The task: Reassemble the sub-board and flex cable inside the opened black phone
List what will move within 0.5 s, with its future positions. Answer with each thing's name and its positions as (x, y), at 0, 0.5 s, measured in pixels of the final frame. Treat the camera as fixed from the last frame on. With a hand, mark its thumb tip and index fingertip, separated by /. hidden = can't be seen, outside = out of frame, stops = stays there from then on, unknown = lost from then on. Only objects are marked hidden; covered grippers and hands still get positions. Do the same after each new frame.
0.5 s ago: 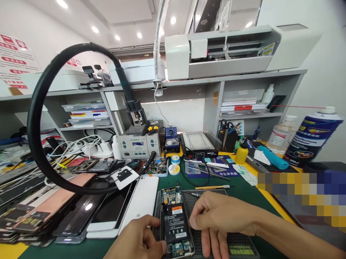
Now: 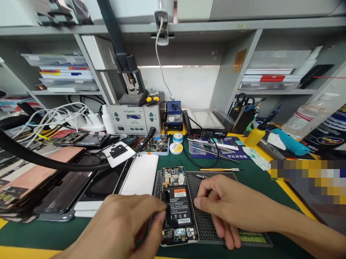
right hand: (195, 203)/(201, 213) (205, 202)/(224, 213)

